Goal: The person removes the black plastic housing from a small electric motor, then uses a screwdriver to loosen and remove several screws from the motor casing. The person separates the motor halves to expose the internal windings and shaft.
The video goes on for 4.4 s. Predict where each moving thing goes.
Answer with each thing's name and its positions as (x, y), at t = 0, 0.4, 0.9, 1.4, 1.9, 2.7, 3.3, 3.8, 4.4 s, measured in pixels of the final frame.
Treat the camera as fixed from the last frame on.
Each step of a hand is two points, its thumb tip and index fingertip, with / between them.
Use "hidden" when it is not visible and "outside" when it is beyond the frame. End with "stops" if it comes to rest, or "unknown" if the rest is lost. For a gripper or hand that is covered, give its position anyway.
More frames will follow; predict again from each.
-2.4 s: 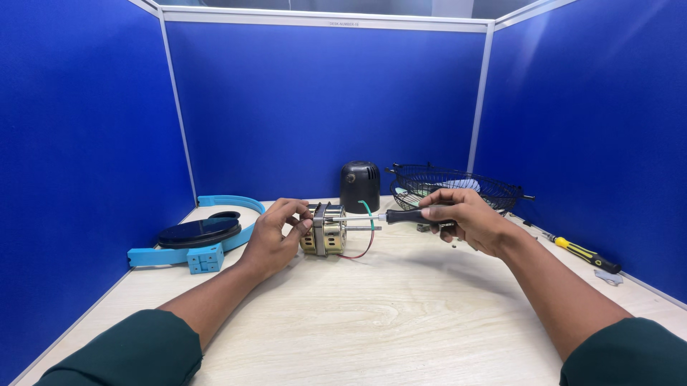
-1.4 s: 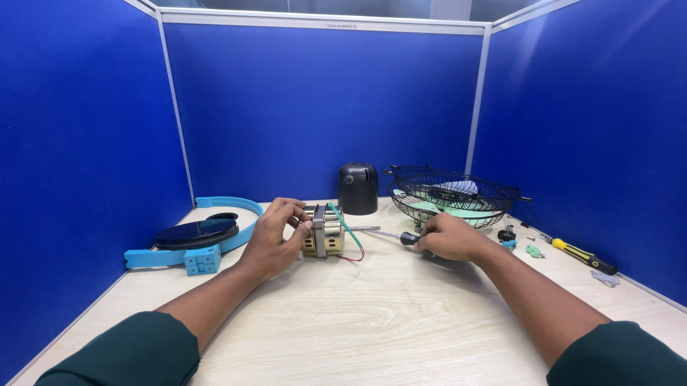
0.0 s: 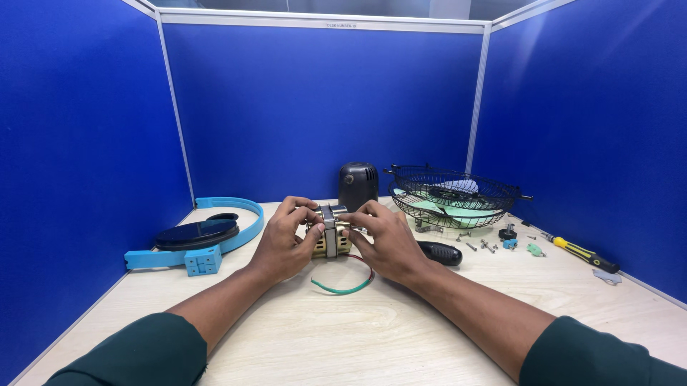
electric motor with wires: (327, 233) (329, 233) (330, 232) (331, 233) (331, 234) (326, 230) (326, 230) (331, 237) (342, 242)
metal motor end cover: (342, 233) (344, 234) (345, 233) (345, 233) (343, 220) (343, 228) (343, 229) (349, 236) (361, 240)
left hand: (321, 226)/(318, 225) (321, 226)/(318, 227) (322, 226)/(317, 226) (329, 228)/(323, 225) (337, 229)/(334, 231) (337, 247)/(316, 203) (337, 250)/(314, 208) (341, 258)/(312, 209) (349, 277)/(337, 233)
right hand: (343, 236)/(340, 223) (339, 231)/(340, 222) (350, 221)/(353, 222) (350, 232)/(353, 228) (342, 237)/(341, 230) (460, 235)/(454, 233) (470, 238)/(465, 234) (376, 240)/(385, 214) (355, 270)/(358, 216)

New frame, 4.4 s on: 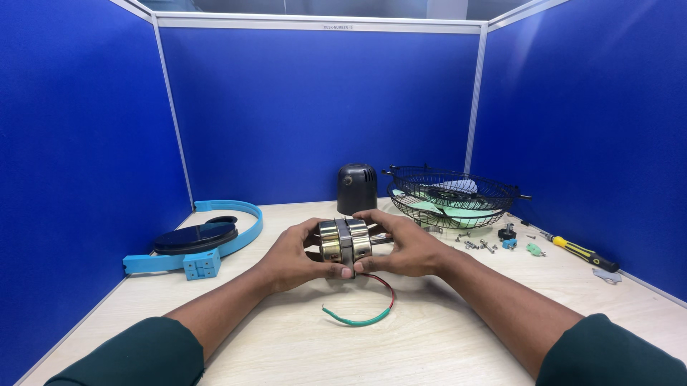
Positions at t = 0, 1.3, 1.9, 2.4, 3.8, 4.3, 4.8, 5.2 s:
electric motor with wires: (341, 243) (336, 247) (333, 245) (330, 245) (326, 245) (333, 245) stops
metal motor end cover: (361, 241) (374, 239) (376, 241) (383, 240) (400, 217) (398, 221) (390, 216) (361, 213)
left hand: (349, 278)/(336, 234) (344, 274)/(333, 238) (339, 271)/(330, 238) (334, 268)/(327, 235) (328, 269)/(319, 234) (335, 271)/(326, 233) (344, 269)/(327, 219) (349, 257)/(337, 217)
right hand: (355, 272)/(357, 217) (381, 265)/(373, 219) (381, 263)/(376, 218) (388, 258)/(380, 218) (397, 224)/(407, 200) (392, 233)/(395, 190) (388, 220)/(394, 183) (370, 210)/(371, 198)

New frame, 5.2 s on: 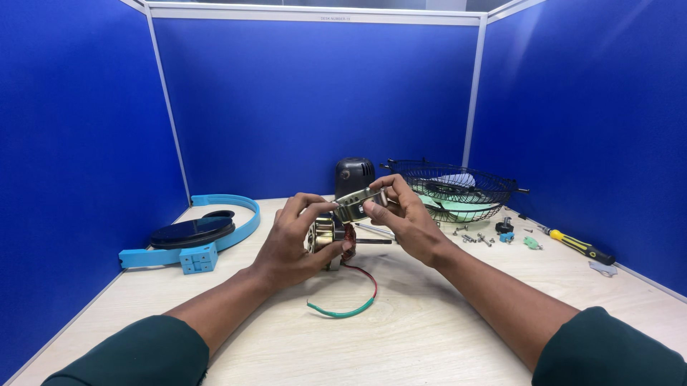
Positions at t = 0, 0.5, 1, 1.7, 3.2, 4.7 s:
metal motor end cover: (360, 205) (348, 205) (294, 184) (199, 211) (177, 221) (177, 221)
left hand: (347, 250)/(335, 210) (333, 225)/(336, 210) (293, 203)/(289, 194) (203, 223)/(191, 227) (341, 268)/(326, 227) (342, 267)/(334, 227)
right hand: (368, 202)/(369, 191) (364, 212)/(369, 191) (362, 218)/(363, 202) (361, 227)/(359, 212) (364, 240)/(358, 244) (346, 279)/(352, 213)

